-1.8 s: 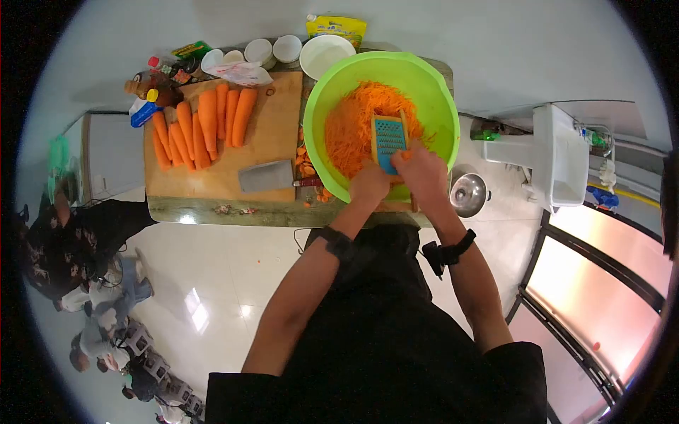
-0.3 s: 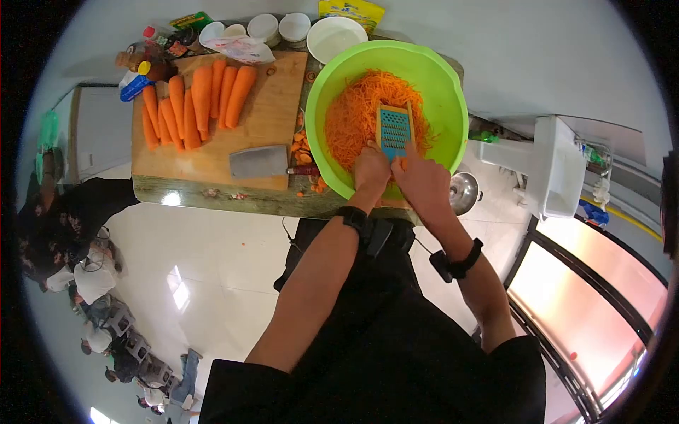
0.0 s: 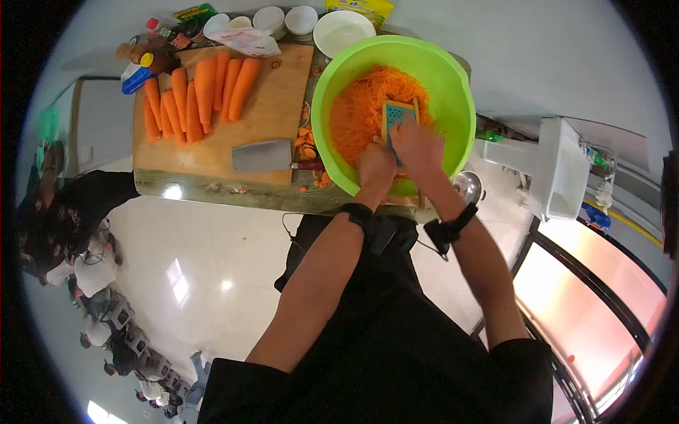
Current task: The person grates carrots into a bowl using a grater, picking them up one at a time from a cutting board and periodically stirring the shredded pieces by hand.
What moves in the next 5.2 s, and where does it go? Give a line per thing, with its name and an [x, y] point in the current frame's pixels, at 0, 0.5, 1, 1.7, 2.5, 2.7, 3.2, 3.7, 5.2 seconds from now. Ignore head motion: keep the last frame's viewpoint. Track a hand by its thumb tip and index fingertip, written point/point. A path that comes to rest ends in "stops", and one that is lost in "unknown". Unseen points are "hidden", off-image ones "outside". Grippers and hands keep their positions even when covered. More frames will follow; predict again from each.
left hand: [388, 147]/[378, 154] [385, 153]/[373, 140] [387, 146]/[385, 159] [383, 143]/[380, 152] [386, 141]/[388, 160] [383, 138]/[385, 160] [383, 138]/[382, 154] [396, 146]/[386, 159] [379, 139]/[387, 160]
right hand: [390, 135]/[401, 129] [394, 91]/[406, 94] [408, 159]/[420, 156] [393, 91]/[403, 91] [402, 136]/[411, 139] [401, 122]/[408, 119] [396, 94]/[406, 97] [403, 153]/[414, 157] [399, 116]/[409, 120]

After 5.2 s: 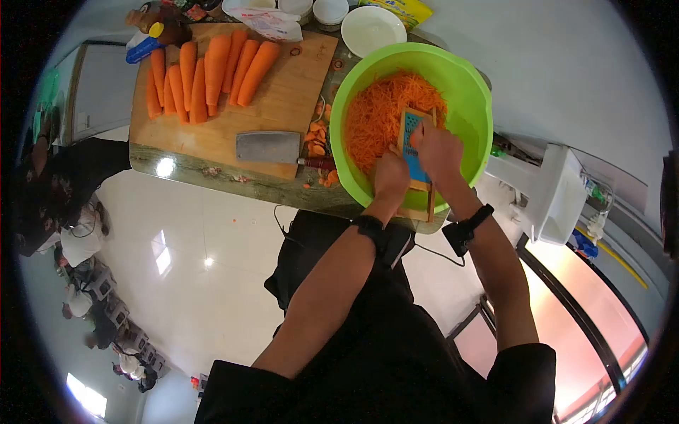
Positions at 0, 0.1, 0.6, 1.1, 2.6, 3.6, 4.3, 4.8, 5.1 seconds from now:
partly grated carrot: hidden hidden hidden hidden hidden [414, 117] [423, 105] [454, 145] [433, 162]
left hand: [394, 146]/[399, 169] [395, 148]/[399, 170] [396, 149]/[395, 166] [396, 145]/[397, 165] [397, 146]/[397, 167] [401, 152]/[400, 163] [395, 148]/[395, 161] [400, 157]/[388, 153] [397, 147]/[398, 167]
right hand: [419, 128]/[428, 133] [419, 119]/[427, 122] [421, 135]/[430, 134] [419, 143]/[428, 146] [415, 100]/[425, 104] [410, 132]/[418, 118] [429, 103]/[431, 100] [469, 140]/[456, 139] [431, 167]/[440, 149]

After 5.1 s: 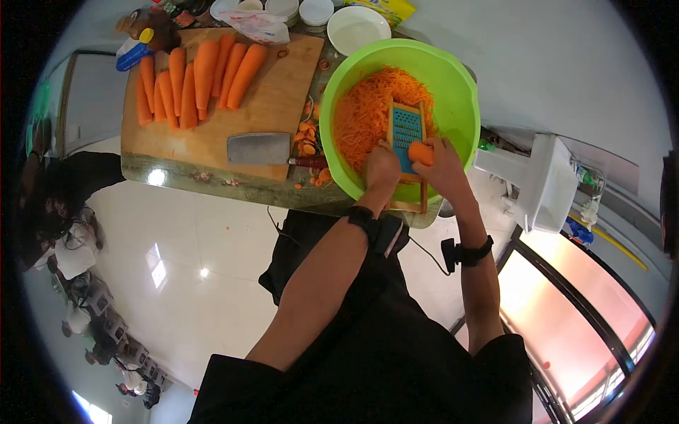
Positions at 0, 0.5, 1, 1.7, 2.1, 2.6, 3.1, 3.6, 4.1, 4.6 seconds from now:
partly grated carrot: [422, 154] [413, 154] [414, 156] [409, 162] [407, 166] [410, 95] hidden hidden hidden hidden
left hand: [386, 142]/[388, 162] [394, 154]/[384, 152] [386, 140]/[389, 159] [388, 150]/[385, 158] [389, 143]/[392, 164] [388, 146]/[382, 158] [386, 141]/[388, 161] [392, 149]/[385, 153] stops
right hand: [421, 158]/[429, 141] [411, 165]/[420, 142] [411, 154]/[424, 148] [401, 108]/[410, 106] [408, 156]/[417, 156] [404, 104]/[412, 102] [409, 131]/[415, 124] [413, 164]/[420, 157] [409, 152]/[418, 147] [409, 120]/[415, 118]

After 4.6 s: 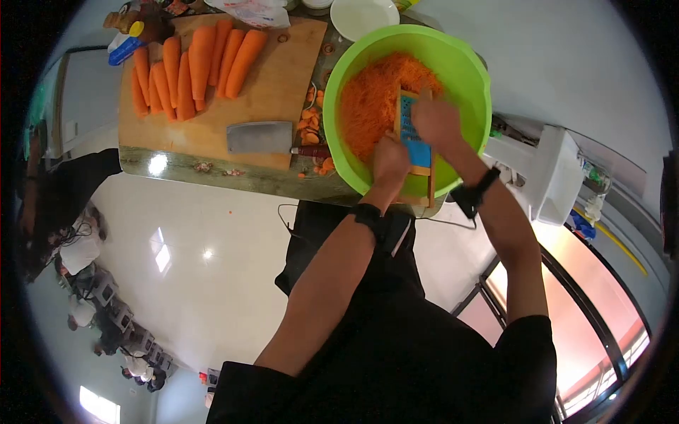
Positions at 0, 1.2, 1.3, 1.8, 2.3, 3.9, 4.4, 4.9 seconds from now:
partly grated carrot: hidden hidden hidden hidden hidden [425, 92] [442, 138] [423, 154]
left hand: [396, 136]/[393, 145] [394, 136]/[397, 153] [393, 134]/[394, 151] [394, 135]/[393, 154] [394, 132]/[397, 152] [395, 139]/[393, 146] [395, 140]/[379, 129] [394, 140]/[379, 129]
right hand: [417, 109]/[424, 107] [419, 107]/[424, 109] [415, 89]/[421, 89] [418, 139]/[425, 132] [418, 151]/[426, 137] [422, 107]/[429, 99] [454, 124]/[440, 135] [424, 151]/[436, 151]

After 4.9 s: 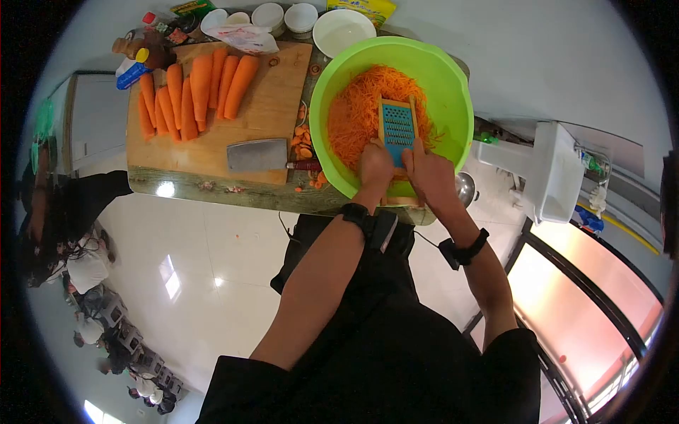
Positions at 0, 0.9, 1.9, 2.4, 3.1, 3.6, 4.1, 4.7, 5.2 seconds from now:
left hand: [383, 149]/[368, 141] [378, 138]/[381, 156] [378, 139]/[383, 156] [385, 155]/[377, 151] [380, 140]/[384, 158] [379, 141]/[379, 157] [377, 137]/[386, 159] [378, 144]/[381, 157] [378, 142]/[386, 159]
right hand: [408, 154]/[420, 153] [396, 96]/[400, 92] [393, 101]/[396, 97] [404, 133]/[408, 117] [406, 166]/[413, 155] [396, 98]/[400, 83] [407, 168]/[413, 156] [396, 97]/[403, 90] [403, 150]/[412, 137]

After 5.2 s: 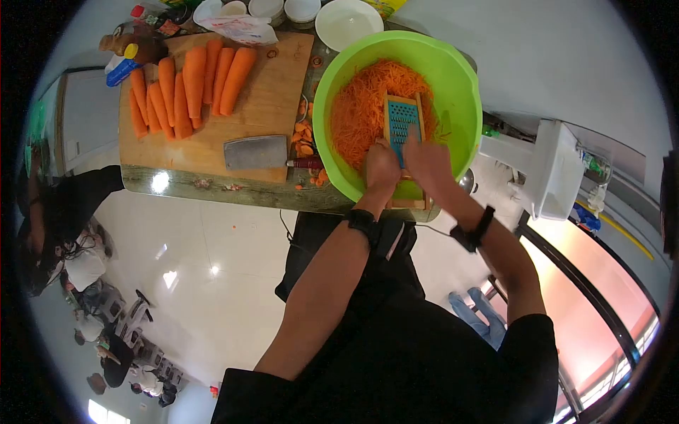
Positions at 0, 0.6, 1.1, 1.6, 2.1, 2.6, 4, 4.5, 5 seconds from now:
partly grated carrot: hidden hidden hidden hidden [399, 77] [428, 127] [421, 151] hidden hidden
left hand: [383, 140]/[391, 158] [383, 138]/[390, 159] [383, 136]/[390, 157] [388, 142]/[388, 153] [382, 138]/[388, 156] [386, 150]/[376, 142] [385, 145]/[374, 144] [384, 140]/[381, 149] [384, 139]/[388, 155]
right hand: [409, 149]/[418, 136] [405, 88]/[409, 83] [413, 154]/[419, 136] [409, 115]/[414, 97] [403, 84]/[406, 76] [436, 107]/[420, 119] [417, 148]/[431, 153] [407, 128]/[419, 134] [405, 134]/[419, 140]

